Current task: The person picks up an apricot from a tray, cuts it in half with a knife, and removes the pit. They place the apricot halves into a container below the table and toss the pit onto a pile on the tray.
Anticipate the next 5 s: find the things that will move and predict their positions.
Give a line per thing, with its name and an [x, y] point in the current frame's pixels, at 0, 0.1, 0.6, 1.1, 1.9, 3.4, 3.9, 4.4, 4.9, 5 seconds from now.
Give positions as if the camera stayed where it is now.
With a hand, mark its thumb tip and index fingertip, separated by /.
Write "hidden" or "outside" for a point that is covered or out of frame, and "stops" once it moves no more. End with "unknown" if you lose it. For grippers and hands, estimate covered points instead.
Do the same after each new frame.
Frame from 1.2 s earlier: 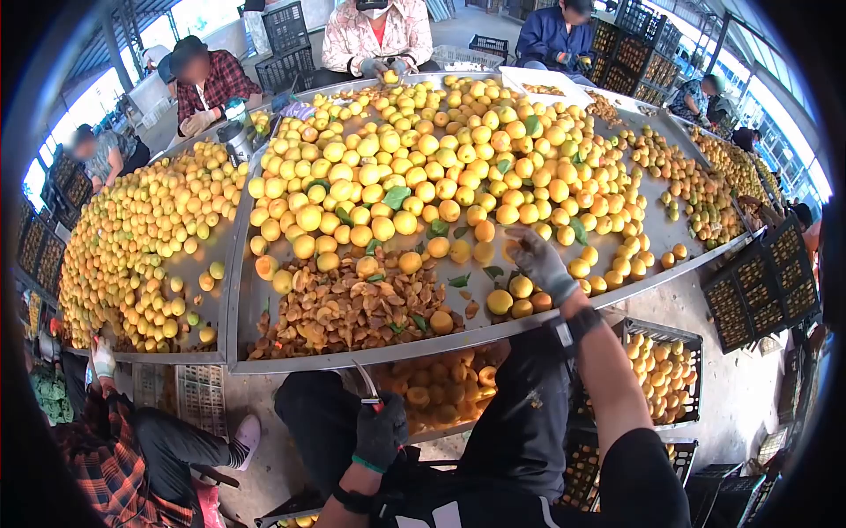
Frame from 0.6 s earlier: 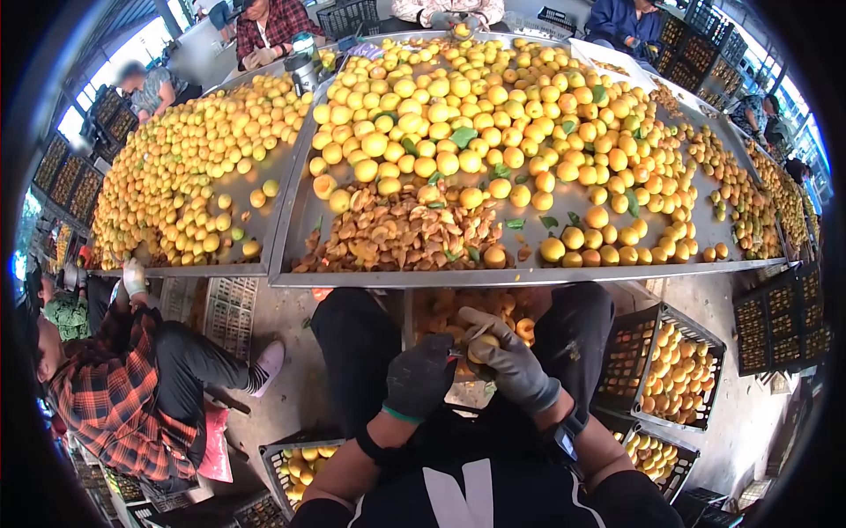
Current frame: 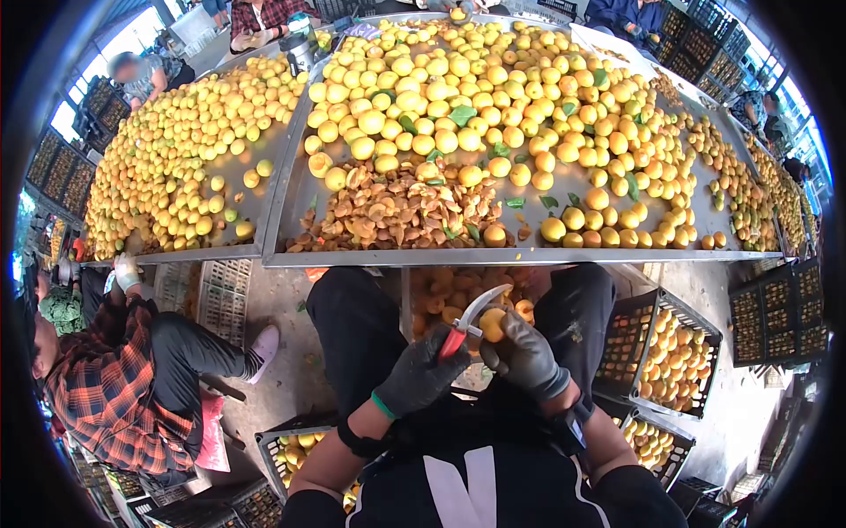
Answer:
red-handled curved knife: [464, 325] [466, 333] [466, 382] [469, 400] [460, 367] [466, 352] [475, 378] [472, 382] [472, 353] [473, 342]
yellow apricot: [493, 325] [492, 338] [490, 372] [484, 382] [496, 359] [528, 327] [526, 355] [516, 368] [501, 334] [498, 328]
left hand: [469, 359]/[461, 344] [470, 364]/[457, 344] [461, 399]/[456, 370] [468, 412]/[471, 390] [473, 390]/[468, 374] [475, 374]/[469, 347] [476, 393]/[470, 369] [467, 387]/[469, 368] [473, 366]/[468, 343] [473, 357]/[465, 334]
right hand: [512, 321]/[481, 310] [509, 338]/[482, 322] [489, 387]/[476, 359] [478, 399]/[469, 371] [488, 380]/[484, 349] [535, 342]/[519, 305] [512, 388]/[519, 351] [493, 396]/[507, 370] [507, 349]/[496, 311] [509, 340]/[497, 307]

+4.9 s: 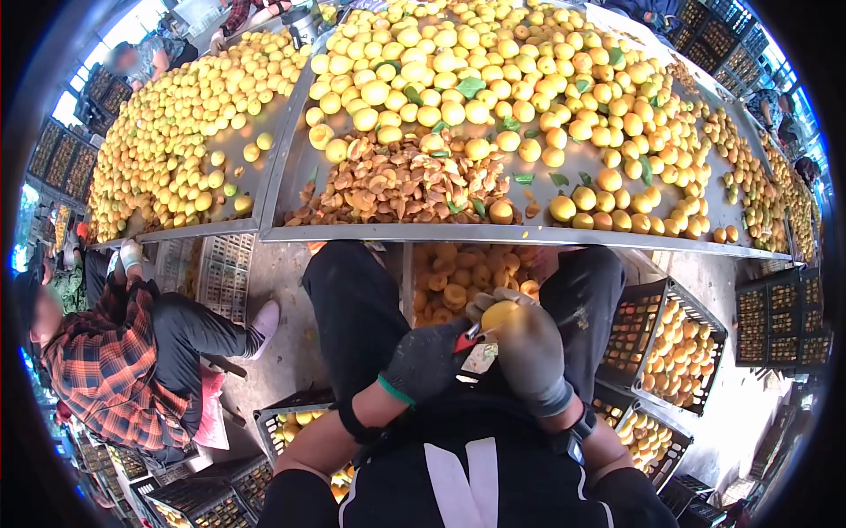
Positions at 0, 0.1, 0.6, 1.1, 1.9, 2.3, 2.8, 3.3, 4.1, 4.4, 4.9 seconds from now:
red-handled curved knife: [472, 335] [474, 324] [473, 314] [466, 313] [466, 314] [473, 320] [473, 311] [473, 311] [444, 281] [442, 289] [405, 287]
yellow apricot: [502, 318] [500, 312] [497, 298] [489, 297] [489, 299] [499, 303] [486, 294] [489, 289] [501, 280] [473, 341] [447, 378]
cut apricot half: hidden hidden hidden hidden hidden hidden [482, 290] [486, 285] [505, 269] [522, 293] [522, 293]
left hand: [473, 349]/[468, 325] [473, 340]/[466, 316] [475, 333]/[467, 313] [461, 326]/[455, 309] [458, 324]/[453, 288] [473, 331]/[482, 280] [476, 331]/[473, 299] [479, 334]/[470, 312] [464, 312]/[466, 295] [465, 322]/[477, 299] [440, 320]/[453, 299]
right hand: [509, 335]/[498, 292] [511, 326]/[500, 288] [506, 303]/[489, 278] [489, 302]/[483, 277] [492, 306]/[483, 280] [492, 322]/[497, 280] [502, 312]/[494, 288] [497, 303]/[497, 282] [512, 280]/[511, 251] [473, 339]/[462, 321] [446, 360]/[425, 365]

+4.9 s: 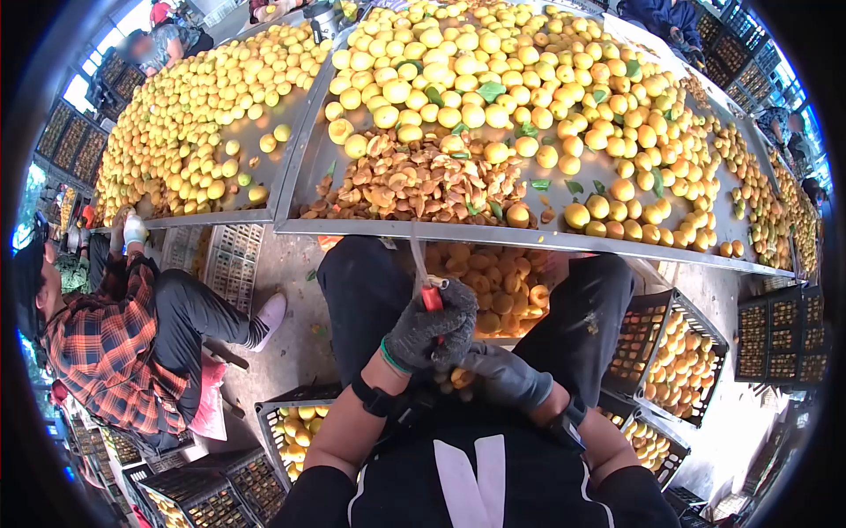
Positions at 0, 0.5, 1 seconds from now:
red-handled curved knife: [427, 284] [400, 272] [406, 288]
yellow apricot: [461, 376] [470, 353] [475, 358]
left hand: [460, 317]/[473, 298] [435, 275]/[445, 266] [443, 294]/[451, 294]
right hand: [461, 359]/[439, 363] [477, 344]/[464, 331] [468, 364]/[454, 345]

